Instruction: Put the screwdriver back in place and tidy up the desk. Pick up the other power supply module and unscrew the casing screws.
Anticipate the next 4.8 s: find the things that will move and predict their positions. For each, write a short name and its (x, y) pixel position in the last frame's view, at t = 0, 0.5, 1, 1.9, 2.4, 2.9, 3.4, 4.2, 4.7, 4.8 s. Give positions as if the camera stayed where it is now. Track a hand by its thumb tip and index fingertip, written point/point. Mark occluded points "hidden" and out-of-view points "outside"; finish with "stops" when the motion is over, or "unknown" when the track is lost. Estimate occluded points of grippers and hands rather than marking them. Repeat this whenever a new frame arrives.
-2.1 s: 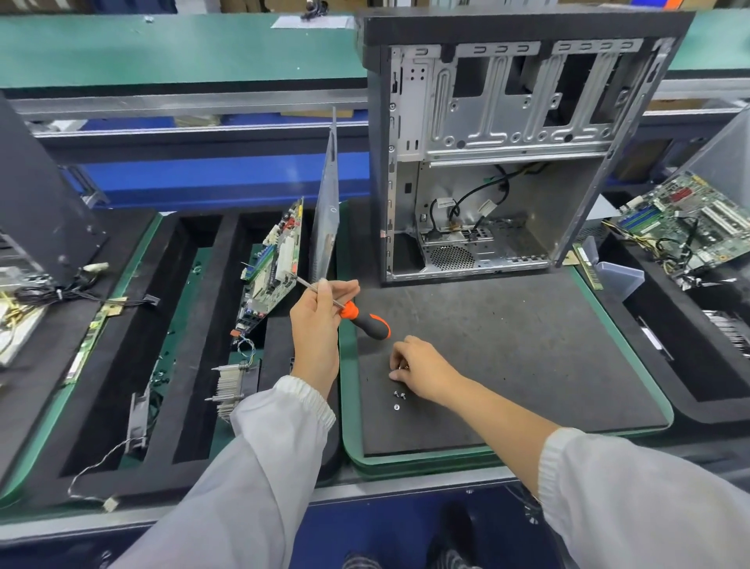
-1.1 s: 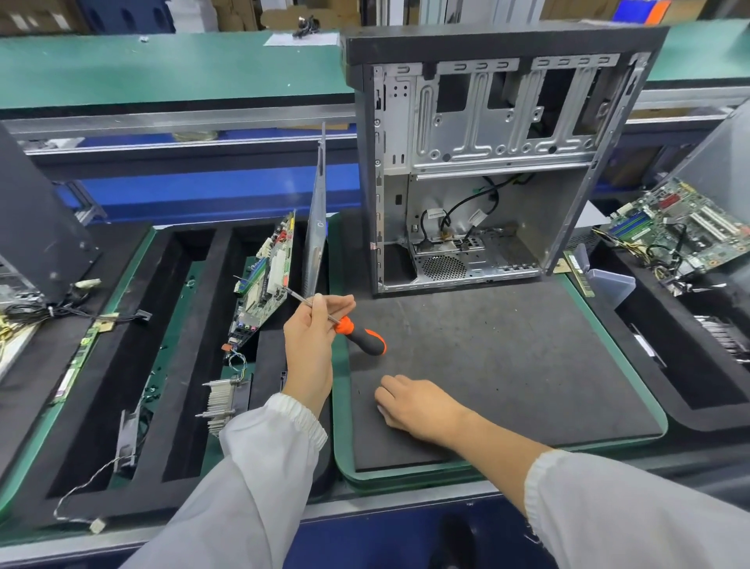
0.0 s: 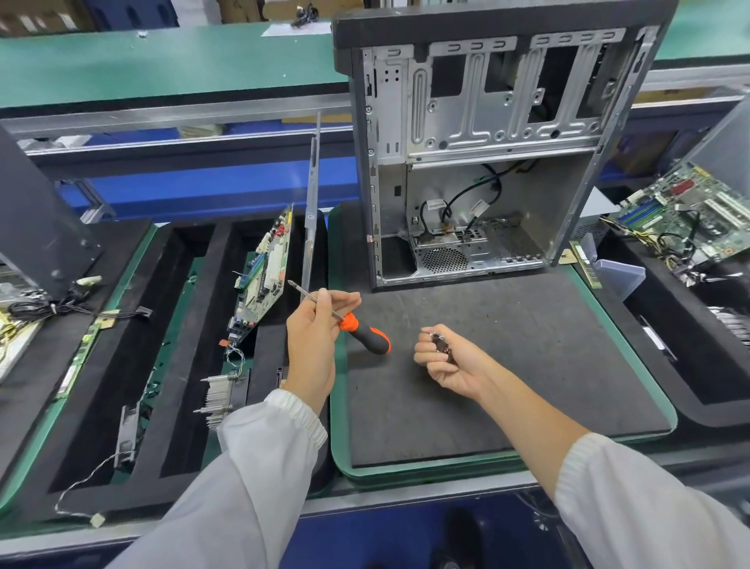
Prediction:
orange and black screwdriver: (348, 323) (349, 322) (315, 337) (461, 284) (532, 266) (515, 264) (525, 264) (507, 261) (510, 257) (512, 254)
clear plastic box with lid: (620, 279) (620, 279) (620, 279) (620, 279) (620, 279) (620, 279) (620, 270) (608, 292) (619, 296) (619, 296)
left hand: (323, 293)/(347, 298) (327, 293)/(352, 301) (283, 304)/(306, 314) (442, 248)/(462, 261) (516, 233)/(536, 245) (501, 234)/(518, 246) (511, 233)/(528, 247) (492, 232)/(509, 244) (501, 228)/(515, 241) (501, 225)/(516, 237)
right hand: (419, 333)/(434, 341) (415, 323)/(426, 342) (367, 314)/(387, 333) (493, 313)/(490, 310) (606, 258)/(607, 259) (627, 271)/(620, 271) (646, 303)/(633, 307) (625, 307)/(622, 306) (630, 232)/(625, 241) (632, 195)/(631, 203)

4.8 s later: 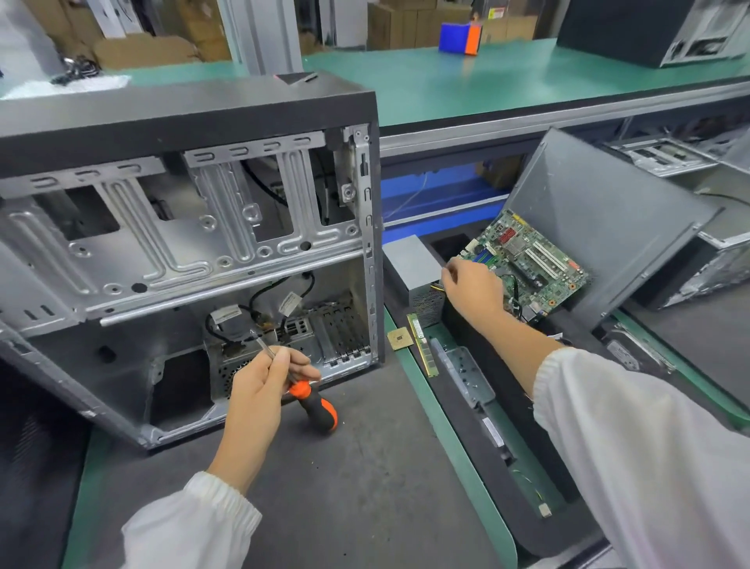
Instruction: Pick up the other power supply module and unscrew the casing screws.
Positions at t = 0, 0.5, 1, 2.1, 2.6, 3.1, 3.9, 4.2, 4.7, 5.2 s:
orange and black screwdriver: (300, 389) (260, 389) (277, 388) outside outside outside (187, 519) (175, 528) outside (144, 460)
gray power supply with cables: (415, 275) (413, 266) (425, 262) (279, 517) (169, 558) (234, 549) (264, 536) (259, 535) (225, 551) outside
left hand: (281, 351)/(304, 363) (242, 352)/(266, 364) (258, 346)/(283, 361) outside/(10, 559) outside (203, 450)/(227, 423) (210, 520)/(156, 556) (206, 534)/(143, 567) (56, 478)/(106, 531) (42, 431)/(125, 420)
right hand: (446, 268)/(450, 275) (395, 291)/(438, 263) (415, 262)/(452, 256) outside/(266, 486) outside/(166, 565) outside (357, 496)/(312, 470) (305, 508)/(369, 456) (256, 491)/(275, 418) (204, 435)/(214, 433)

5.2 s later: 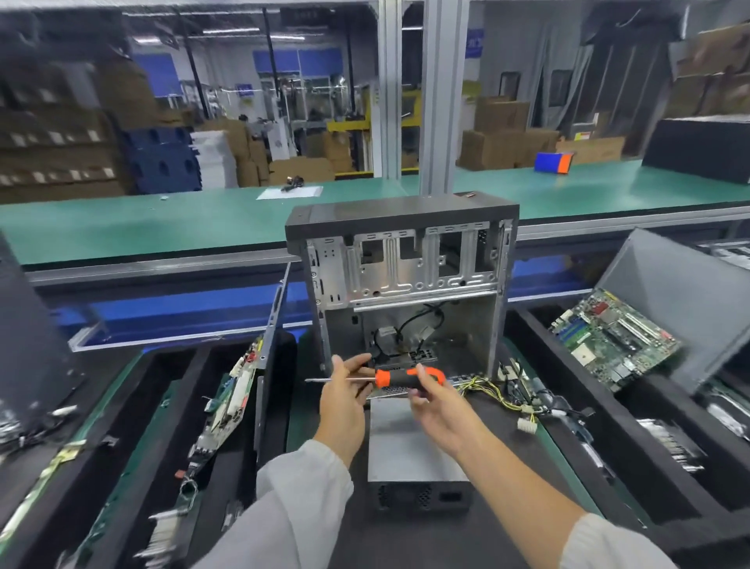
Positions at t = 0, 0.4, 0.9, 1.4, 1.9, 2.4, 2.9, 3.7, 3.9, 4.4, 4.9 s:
orange and black screwdriver: (382, 378) (427, 351) (391, 364) (376, 366) (377, 364) (379, 365) (380, 368) (377, 365) stops
left hand: (338, 351)/(373, 356) (395, 424)/(383, 398) (382, 418)/(379, 409) (380, 413)/(382, 406) (380, 418)/(376, 411) (381, 419)/(373, 412) (381, 419)/(375, 410) (380, 419)/(372, 413) (381, 419)/(373, 411) (368, 404)/(373, 393) (373, 397)/(385, 393)
right hand: (417, 368)/(417, 372) (448, 319)/(453, 326) (385, 339)/(395, 329) (361, 340)/(374, 328) (356, 338)/(384, 326) (359, 338)/(389, 324) (391, 350)/(378, 353) (352, 341)/(387, 339) (370, 350)/(376, 347) (344, 346)/(387, 323) (353, 342)/(368, 331)

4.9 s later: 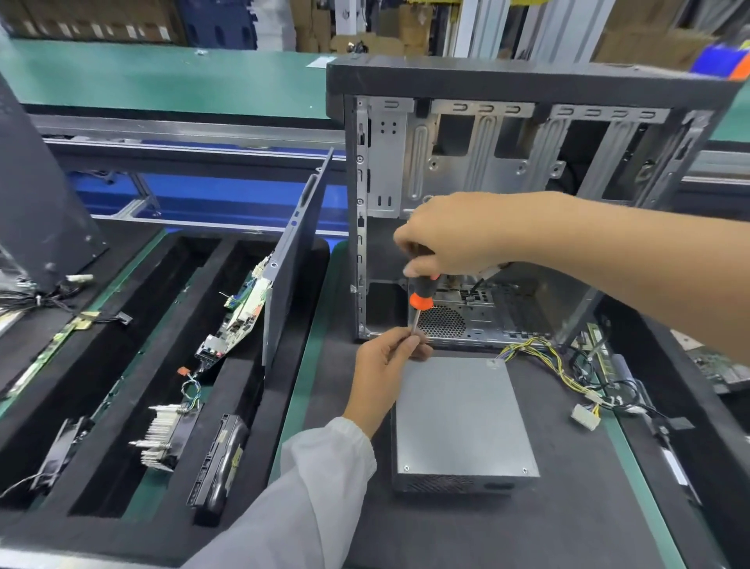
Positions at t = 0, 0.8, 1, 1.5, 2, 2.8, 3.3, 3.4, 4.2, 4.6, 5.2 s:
left hand: (410, 341)/(426, 339) (413, 340)/(423, 353) (410, 339)/(425, 350) (411, 331)/(427, 340) (410, 327)/(425, 334) (410, 318)/(429, 317) (413, 320)/(428, 319) (413, 318)/(426, 320) (414, 323)/(421, 321) (408, 363)/(413, 352) (412, 354)/(409, 351)
right hand: (399, 268)/(423, 257) (393, 290)/(426, 264) (392, 250)/(446, 248) (387, 250)/(452, 247) (378, 257)/(444, 257) (429, 283)/(400, 267) (421, 283)/(398, 262) (385, 275)/(422, 247) (408, 273)/(409, 254) (443, 270)/(413, 267) (447, 268)/(435, 260)

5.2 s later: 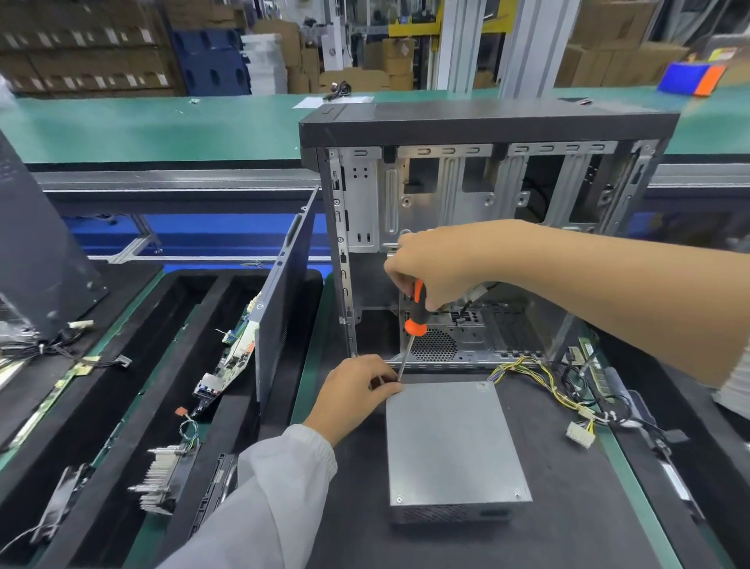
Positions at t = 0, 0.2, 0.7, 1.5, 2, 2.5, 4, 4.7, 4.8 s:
orange and black screwdriver: (415, 327) (421, 328) (459, 326) (510, 329) (518, 330) (517, 327) (506, 332) stops
left hand: (402, 382)/(399, 379) (405, 380)/(396, 378) (384, 374)/(397, 367) (433, 355)/(431, 368) (464, 363)/(482, 364) (476, 383)/(489, 368) (492, 367)/(497, 372) (493, 361)/(503, 372) (493, 362)/(501, 380)
right hand: (425, 299)/(414, 291) (434, 302)/(429, 297) (470, 300)/(479, 294) (517, 299)/(523, 293) (522, 304)/(527, 297) (512, 293)/(531, 289) (475, 288)/(524, 283) (499, 307)/(497, 293) (518, 312)/(487, 293)

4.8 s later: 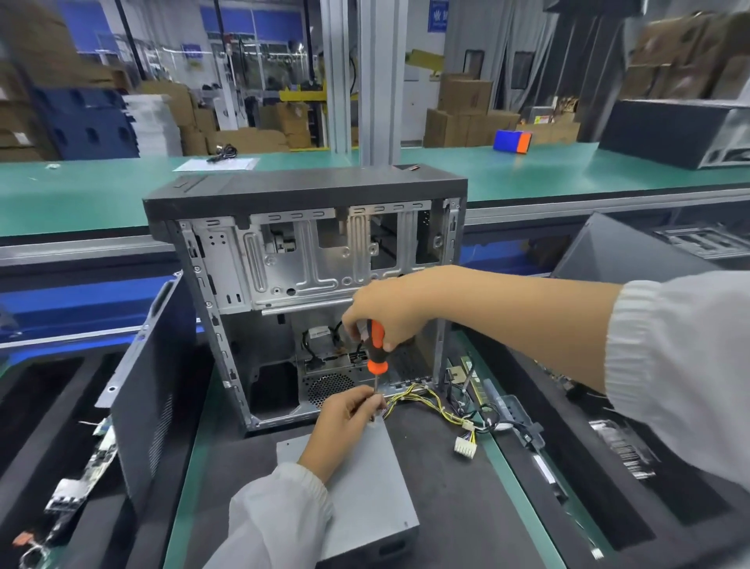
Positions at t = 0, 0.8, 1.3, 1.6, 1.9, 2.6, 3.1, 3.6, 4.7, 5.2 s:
left hand: (378, 396)/(386, 412) (377, 397)/(382, 411) (379, 398)/(385, 410) (378, 398)/(379, 415) (379, 398)/(379, 417) (382, 399)/(380, 419) (382, 398)/(383, 419) (381, 398)/(385, 415) (376, 421)/(376, 416) (376, 411)/(375, 411)
right hand: (380, 348)/(356, 334) (357, 315)/(392, 304) (381, 322)/(386, 317) (340, 317)/(397, 309) (364, 336)/(348, 311) (350, 310)/(383, 302) (368, 330)/(381, 321) (378, 332)/(369, 323) (342, 344)/(390, 324) (333, 338)/(387, 316)

